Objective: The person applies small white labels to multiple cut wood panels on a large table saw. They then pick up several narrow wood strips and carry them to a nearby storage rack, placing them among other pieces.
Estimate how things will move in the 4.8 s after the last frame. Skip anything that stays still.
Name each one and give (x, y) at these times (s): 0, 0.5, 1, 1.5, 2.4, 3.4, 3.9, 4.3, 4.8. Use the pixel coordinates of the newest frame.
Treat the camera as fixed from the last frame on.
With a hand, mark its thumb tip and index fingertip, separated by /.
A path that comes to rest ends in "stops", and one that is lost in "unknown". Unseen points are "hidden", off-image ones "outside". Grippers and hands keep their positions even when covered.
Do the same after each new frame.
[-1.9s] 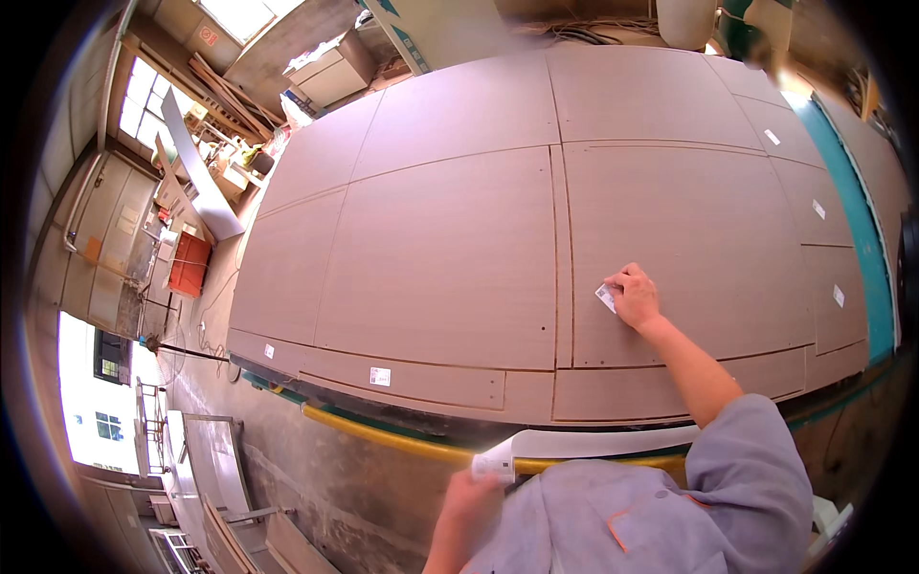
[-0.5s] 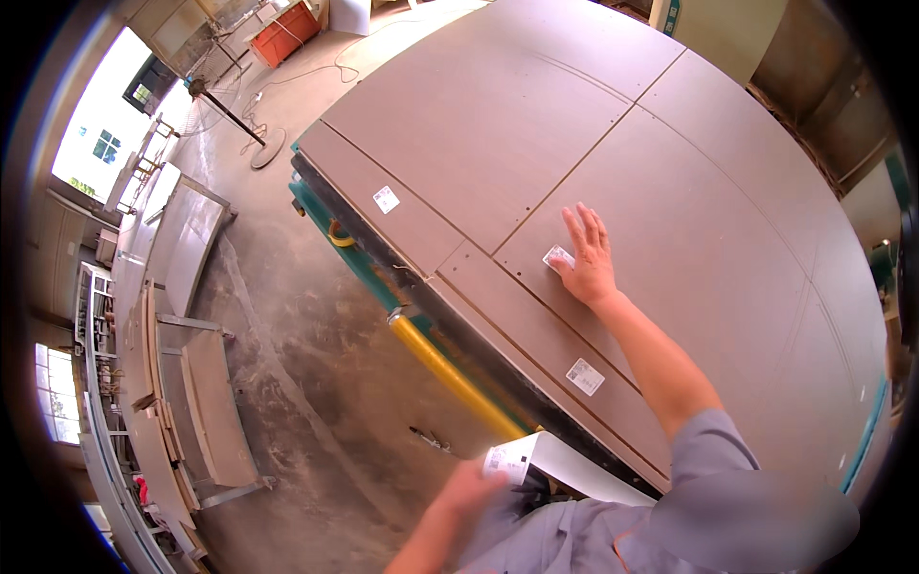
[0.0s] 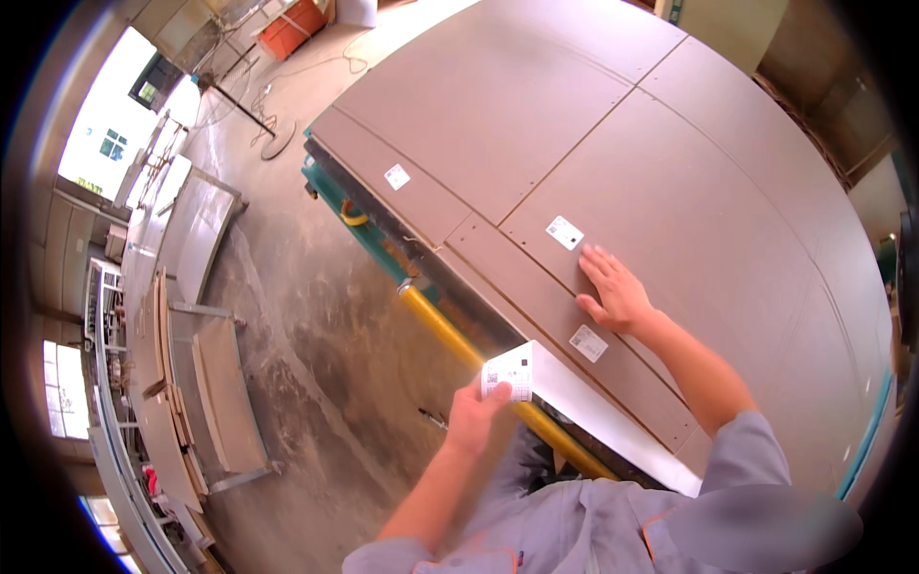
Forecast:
roll of white labels: (507, 376) (664, 436) (625, 509) (603, 509) (523, 431) (318, 306) (313, 240) (263, 195) (222, 171)
long white backing paper strip: (610, 419) (741, 462) (732, 486) (701, 502) (659, 468) (379, 326) (357, 245) (294, 197) (239, 161)
small white label: hidden hidden hidden hidden hidden (407, 121) (465, 120) stops
left hand: (506, 384)/(512, 375) (650, 443)/(643, 429) (625, 518)/(626, 502) (605, 520)/(600, 499) (522, 410)/(533, 423) (316, 314)/(322, 309) (307, 240)/(321, 241) (259, 195)/(269, 196) (218, 168)/(227, 170)
right hand: (586, 298)/(586, 265) (678, 467)/(688, 455) (759, 415)/(757, 413) (758, 424)/(763, 422) (536, 471)/(538, 457) (440, 132)/(442, 132) (487, 156)/(492, 139) (503, 171)/(517, 147) (254, 129)/(251, 123)

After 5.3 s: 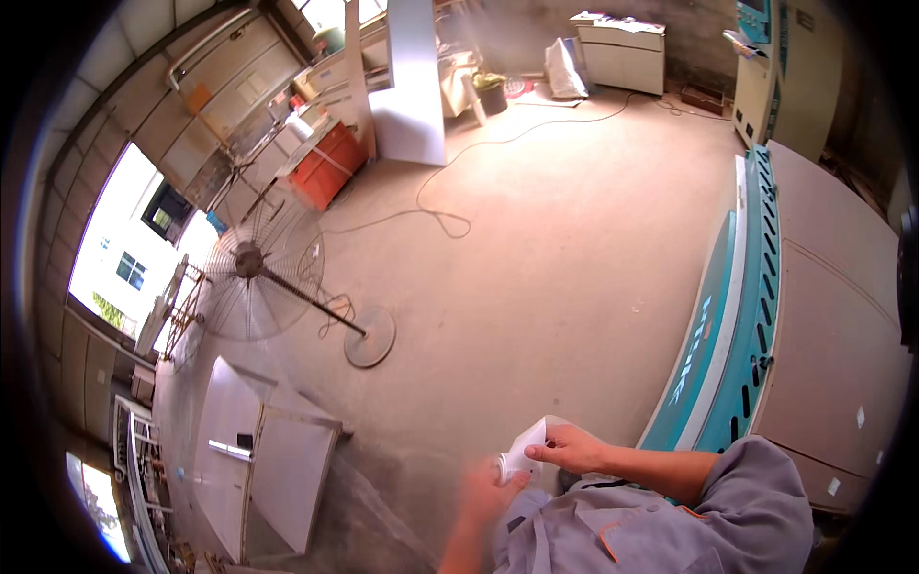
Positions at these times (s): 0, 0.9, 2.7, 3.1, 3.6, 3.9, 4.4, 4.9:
roll of white labels: (517, 462) (626, 145) (830, 130) (867, 158) hidden hidden hidden hidden
long white backing paper strip: (543, 430) (635, 157) (832, 143) (869, 167) hidden hidden hidden hidden
small white label: hidden hidden (846, 141) (876, 185) hidden hidden hidden hidden
left hand: (525, 474)/(514, 469) (619, 155)/(627, 158) (828, 127)/(829, 130) (865, 155)/(866, 157) unknown
right hand: (528, 454)/(529, 448) (637, 146)/(642, 137) (843, 151)/(842, 155) (873, 193)/(872, 194) unknown

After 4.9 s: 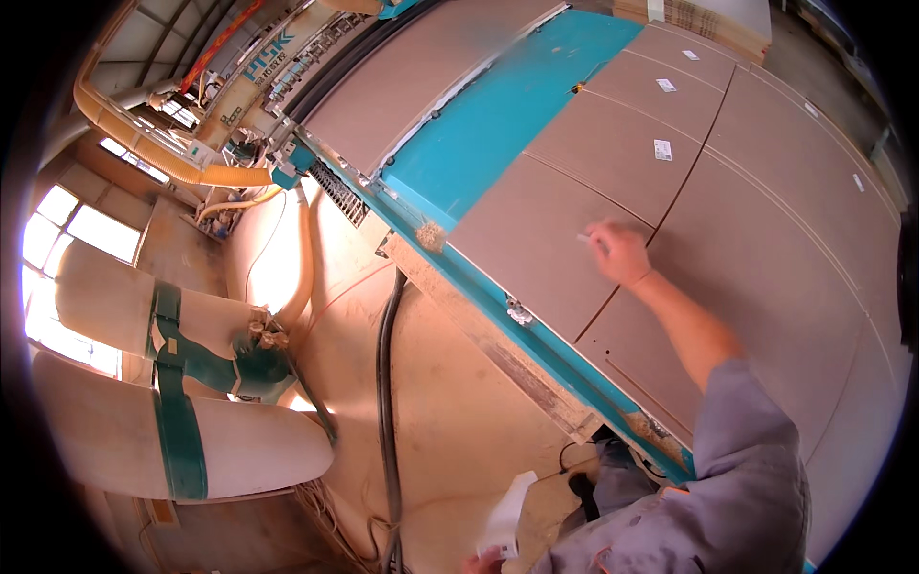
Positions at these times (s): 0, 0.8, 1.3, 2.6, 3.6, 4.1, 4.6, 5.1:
roll of white labels: (497, 545) (506, 521) (559, 549) (614, 554) outside outside outside outside
long white backing paper strip: (511, 502) (516, 480) (557, 511) (652, 497) (693, 557) (710, 573) (746, 569) outside
small white label: (586, 237) (575, 265) stops
small white label: hidden hidden hidden (776, 371) (760, 400) stops
left hand: (482, 553)/(489, 547) (500, 515)/(516, 506) (562, 552)/(566, 535) (619, 563)/(619, 558) outside outside outside outside
right hand: (595, 244)/(596, 239) (544, 537)/(531, 524) (579, 572)/(579, 560) (776, 376)/(778, 373) outside outside (834, 505)/(836, 503) (812, 536)/(826, 516)

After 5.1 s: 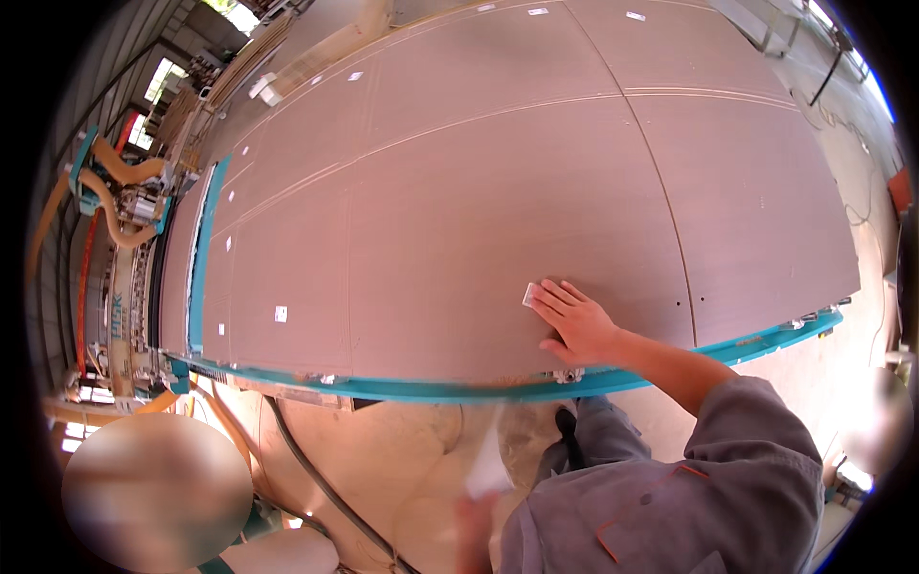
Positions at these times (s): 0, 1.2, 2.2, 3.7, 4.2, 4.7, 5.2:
roll of white labels: (488, 479) (668, 418) (705, 408) hidden (892, 248) hidden hidden
long white backing paper strip: (494, 435) hidden hidden (895, 343) hidden hidden hidden
left hand: (491, 487)/(491, 484) (679, 437)/(672, 425) (714, 426)/(702, 413) unknown
right hand: (546, 336)/(537, 302) (723, 374)/(722, 368) (748, 278)/(750, 236) unknown

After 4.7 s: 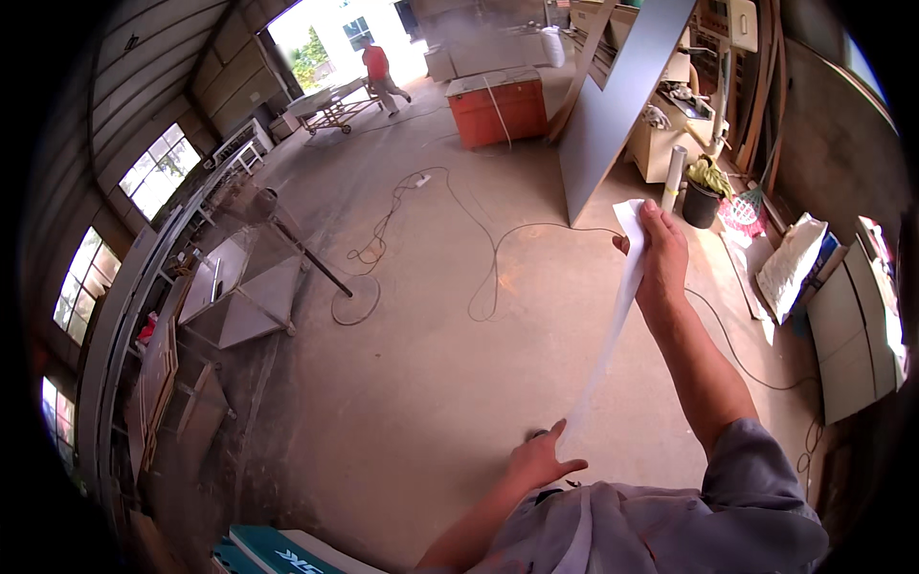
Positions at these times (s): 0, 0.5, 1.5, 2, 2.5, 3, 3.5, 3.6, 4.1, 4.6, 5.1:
roll of white labels: (548, 443) (574, 291) (698, 224) (730, 205) (726, 204) (720, 203) (714, 201) (701, 201) (578, 245) (408, 318) (276, 424)
long white backing paper strip: (609, 344) (724, 277) (785, 208) (835, 211) (797, 252) hidden hidden hidden hidden hidden hidden
white woven sack: (790, 265) (790, 265) (790, 265) (790, 265) (790, 265) (799, 224) hidden hidden hidden hidden hidden
left hand: (579, 460)/(556, 421) (610, 307)/(610, 301) (780, 193)/(776, 198) (728, 207)/(725, 209) (760, 210)/(757, 215) (748, 234)/(746, 235) (699, 190)/(693, 196) (683, 193)/(677, 199) (571, 270)/(565, 283) (416, 317)/(408, 331) (289, 424)/(285, 439)
right hand: (653, 204)/(636, 212) (842, 223)/(836, 225) (785, 208)/(780, 209) (837, 208)/(836, 213) (798, 252)/(799, 260) (816, 220)/(818, 220) (712, 202)/(707, 219) (696, 199)/(694, 217) (584, 250)/(570, 262) (422, 312)/(407, 317) (283, 410)/(280, 416)

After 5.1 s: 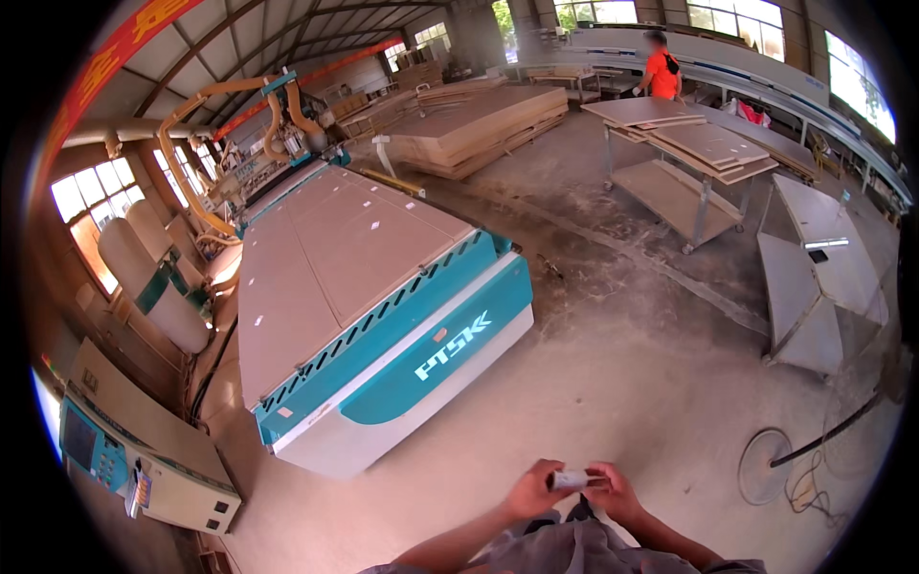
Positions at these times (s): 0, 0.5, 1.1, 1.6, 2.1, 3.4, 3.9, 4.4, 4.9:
roll of white labels: (569, 479) (461, 312) (460, 286) (459, 264) hidden hidden hidden hidden hidden
narrow wood strip: (428, 218) (428, 218) (428, 218) (428, 218) (423, 216) (448, 141) (430, 137) (418, 143) (412, 144)
left hand: (568, 489)/(559, 467) (466, 320)/(453, 320) (460, 268)/(440, 266) (455, 236)/(435, 238) (474, 239)/(451, 245) (366, 180)/(355, 184) (357, 188)/(347, 194) (358, 185)/(344, 190) (344, 187)/(347, 193)
right hand: (591, 489)/(592, 472) (662, 388)/(664, 380) (665, 297)/(665, 299) (582, 218)/(579, 218) (543, 212)/(543, 214) (447, 135)/(448, 138) (428, 134)/(428, 138) (415, 141)/(415, 144) (410, 142)/(410, 144)

